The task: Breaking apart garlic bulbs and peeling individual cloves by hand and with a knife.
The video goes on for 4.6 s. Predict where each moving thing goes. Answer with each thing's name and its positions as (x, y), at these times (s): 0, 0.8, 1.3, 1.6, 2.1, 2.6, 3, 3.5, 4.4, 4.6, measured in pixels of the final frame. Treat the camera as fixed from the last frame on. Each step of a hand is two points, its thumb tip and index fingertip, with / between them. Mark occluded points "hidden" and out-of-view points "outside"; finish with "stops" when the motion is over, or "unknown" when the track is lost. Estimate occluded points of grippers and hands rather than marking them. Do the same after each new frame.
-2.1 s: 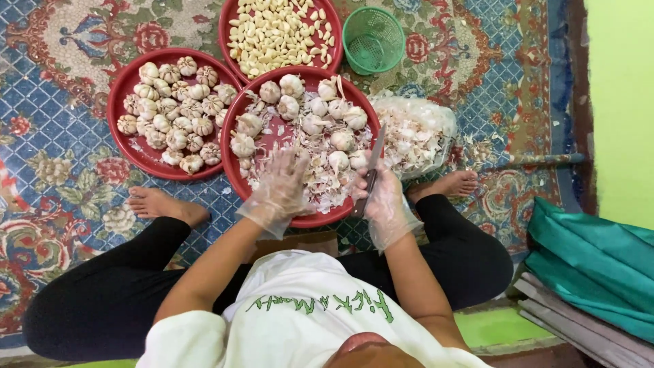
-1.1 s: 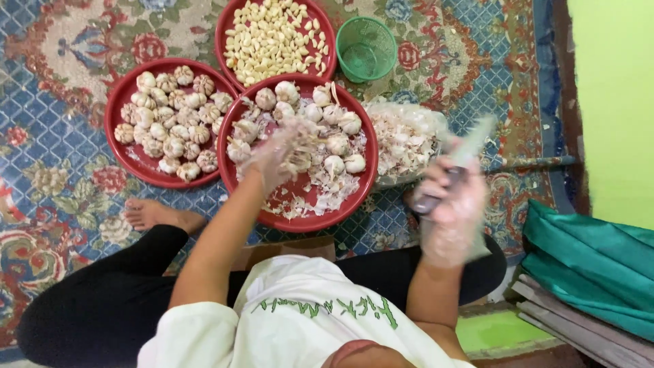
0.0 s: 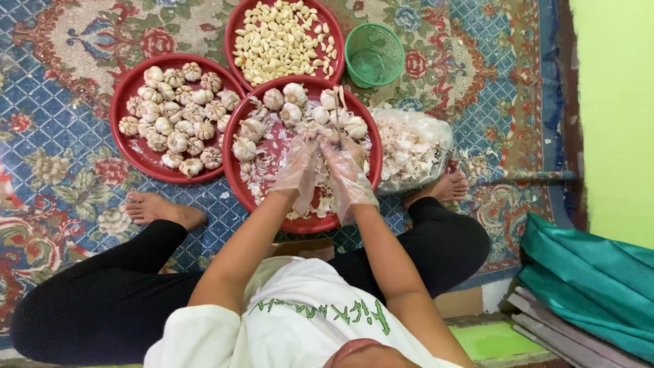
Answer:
dark-handled paring knife: (338, 128) (390, 163) (446, 176) (446, 179) (434, 176) (426, 172) (423, 174) (427, 173) stops
handful of garlic skins: (317, 141) (320, 160) (419, 155) (416, 153) hidden hidden hidden hidden hidden hidden
white garlic bulb: (290, 113) (290, 113) (290, 113) (290, 113) (290, 113) (289, 113) (288, 113) (287, 113) (285, 141) (285, 141)
left hand: (320, 138)/(314, 141) (314, 136)/(331, 145) (399, 132)/(408, 153) (396, 169)/(422, 151) (321, 192)/(305, 152) (307, 147)/(326, 115) (320, 138)/(316, 141) (301, 130)/(304, 125) (359, 141)/(361, 126) (300, 144)/(303, 117)
right hand: (319, 143)/(325, 140) (384, 145)/(383, 145) (455, 163)/(447, 154) (455, 166)/(447, 153) (445, 162)/(434, 148) (436, 162)/(424, 146) (433, 163)/(420, 147) (436, 162)/(423, 147) (444, 161)/(430, 147) (438, 159)/(425, 145)

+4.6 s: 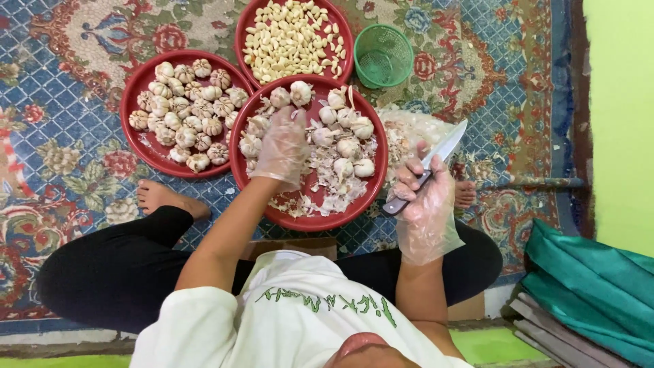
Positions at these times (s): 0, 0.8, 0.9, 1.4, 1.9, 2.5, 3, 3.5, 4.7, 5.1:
dark-handled paring knife: (426, 168) (413, 163) (408, 160) (384, 147) (334, 140) (324, 141) (325, 140) (317, 149) (336, 153) (356, 143)
small white garlic bulb: (328, 114) (329, 112) (323, 109) (323, 109) (315, 129) (310, 130) (312, 128) (310, 129) (315, 148) (305, 128)
left hand: (301, 139)/(305, 113) (343, 119)/(338, 105) (339, 111)/(331, 110) (327, 110)/(326, 101) (334, 150)/(327, 110) (338, 136)/(314, 103) (324, 139)/(319, 109) (308, 133)/(307, 116) (321, 149)/(324, 140) (303, 130)/(302, 116)
right hand: (437, 156)/(425, 143) (422, 149)/(408, 135) (419, 150)/(405, 135) (393, 132)/(372, 128) (335, 151)/(336, 121) (332, 150)/(333, 123) (324, 148)/(331, 122) (311, 152)/(316, 126) (319, 151)/(315, 152) (341, 133)/(342, 128)

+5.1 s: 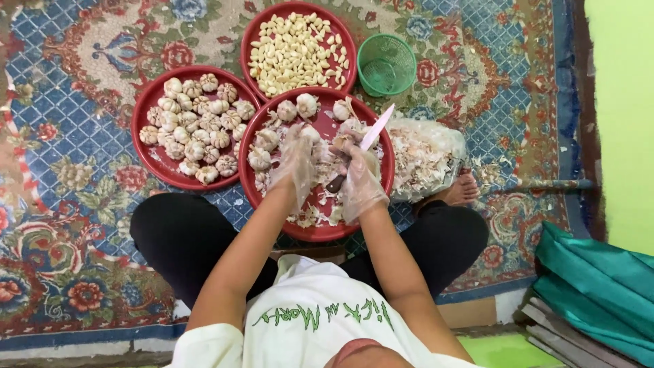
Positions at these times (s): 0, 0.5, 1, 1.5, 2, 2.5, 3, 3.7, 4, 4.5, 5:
dark-handled paring knife: (361, 149) (343, 144) (323, 148) (312, 155) (324, 149) (320, 162) (339, 151) (316, 158) (314, 161) (333, 152) (309, 156)
small white garlic bulb: (311, 137) (306, 123) stops
garlic clove: hidden (319, 149) (281, 138) (293, 142) (307, 145) (309, 165) (295, 141) (303, 150) (302, 151) (295, 146) (296, 140)
left hand: (309, 139)/(307, 126) (313, 143)/(314, 134) (289, 143)/(281, 131) (296, 141)/(300, 138) (308, 144)/(312, 143) (314, 164)/(315, 163) (300, 145)/(303, 137) (304, 153)/(303, 145) (306, 160)/(309, 153) (296, 151)/(305, 135) (307, 150)/(312, 135)
right hand: (346, 140)/(346, 135) (329, 139)/(332, 143) (318, 169)/(317, 163) (306, 161)/(300, 134) (304, 152)/(307, 139) (305, 165)/(307, 163) (327, 160)/(323, 151) (301, 161)/(303, 144) (305, 167)/(301, 148) (326, 149)/(327, 144) (310, 156)/(307, 135)

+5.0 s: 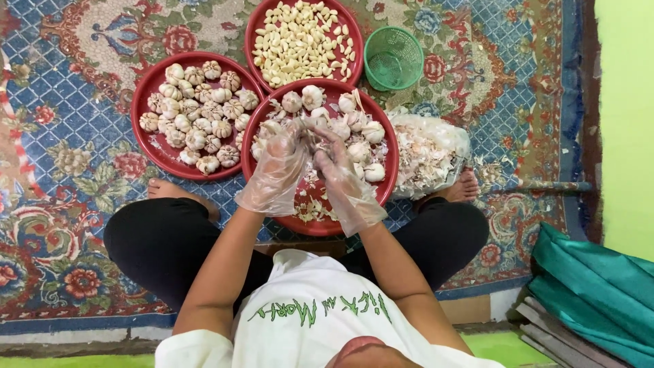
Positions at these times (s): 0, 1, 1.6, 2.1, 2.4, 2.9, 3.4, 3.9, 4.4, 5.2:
dark-handled paring knife: (316, 149) (318, 145) (325, 151) (328, 151) (325, 149) (327, 152) (332, 161) (328, 159) stops
garlic clove: (304, 133) (309, 131) (312, 128) (315, 136) (315, 136) (318, 139) (298, 134) (304, 139) (307, 136) (310, 138)
left hand: (314, 143)/(319, 128) (304, 137)/(313, 130) (308, 147)/(313, 126) (315, 138)/(319, 127) (315, 138)/(318, 119) (317, 142)/(318, 132) (296, 132)/(301, 120) (305, 147)/(314, 129) (308, 139)/(317, 126) (313, 141)/(320, 131)
right hand: (317, 149)/(315, 128) (323, 148)/(319, 129) (323, 148)/(321, 135) (335, 141)/(326, 138) (332, 140)/(327, 138) (327, 149)/(329, 138) (333, 151)/(333, 139) (326, 157)/(320, 140) (321, 157)/(317, 137) (326, 150)/(320, 136)

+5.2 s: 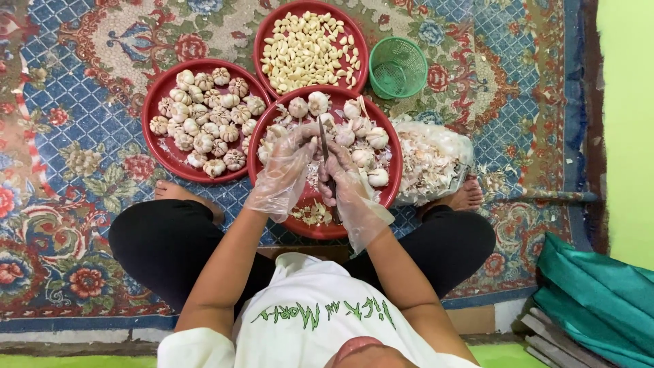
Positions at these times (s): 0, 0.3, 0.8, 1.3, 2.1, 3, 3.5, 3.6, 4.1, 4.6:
garlic clove: (315, 141) (314, 143) (314, 142) (295, 131) (309, 139) (308, 142) (306, 140) (304, 139) (311, 144) (313, 145)
left hand: (318, 144)/(324, 135) (320, 144)/(322, 131) (320, 146)/(320, 132) (296, 131)/(299, 120) (314, 151)/(307, 143) (314, 149)/(306, 143) (310, 143)/(302, 138) (310, 143)/(302, 138) (312, 140)/(303, 136) (321, 144)/(315, 137)
right hand: (331, 154)/(325, 140) (331, 155)/(325, 141) (328, 156)/(327, 137) (334, 154)/(333, 135) (320, 155)/(320, 135) (316, 157)/(318, 136) (316, 157)/(317, 135) (316, 159)/(318, 137) (331, 149)/(327, 143) (320, 156)/(318, 143)

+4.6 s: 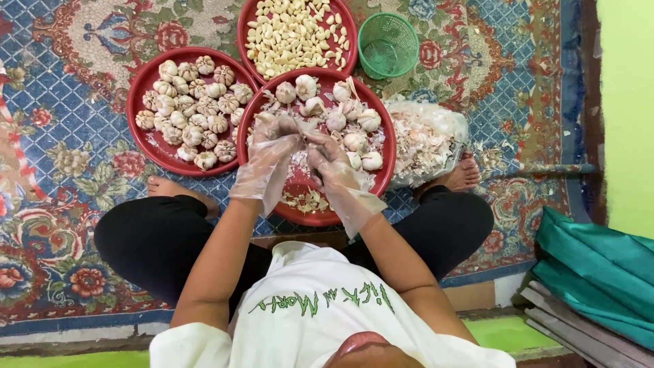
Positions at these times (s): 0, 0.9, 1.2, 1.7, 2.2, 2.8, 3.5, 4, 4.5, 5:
dark-handled paring knife: (310, 153) (316, 153) (316, 156) (319, 152) (311, 155) (311, 150) (307, 154) (318, 154) (326, 193) (327, 195)
garlic clove: (300, 137) (298, 139) (300, 141) (302, 142) (296, 140) (293, 135) (293, 138) (292, 136) (268, 146) (280, 109)
left hand: (309, 136)/(302, 128) (309, 146)/(299, 133) (301, 142)/(297, 134) (308, 147)/(306, 128) (295, 139)/(290, 102) (301, 135)/(283, 101) (296, 141)/(276, 108) (296, 140)/(278, 112) (272, 140)/(273, 131) (272, 105)/(278, 104)
right hand: (309, 148)/(307, 134) (316, 151)/(316, 126) (313, 152)/(311, 140) (321, 146)/(322, 137) (307, 153)/(303, 136) (312, 147)/(309, 128) (308, 153)/(301, 131) (320, 144)/(313, 129) (327, 173)/(326, 162) (327, 179)/(326, 173)

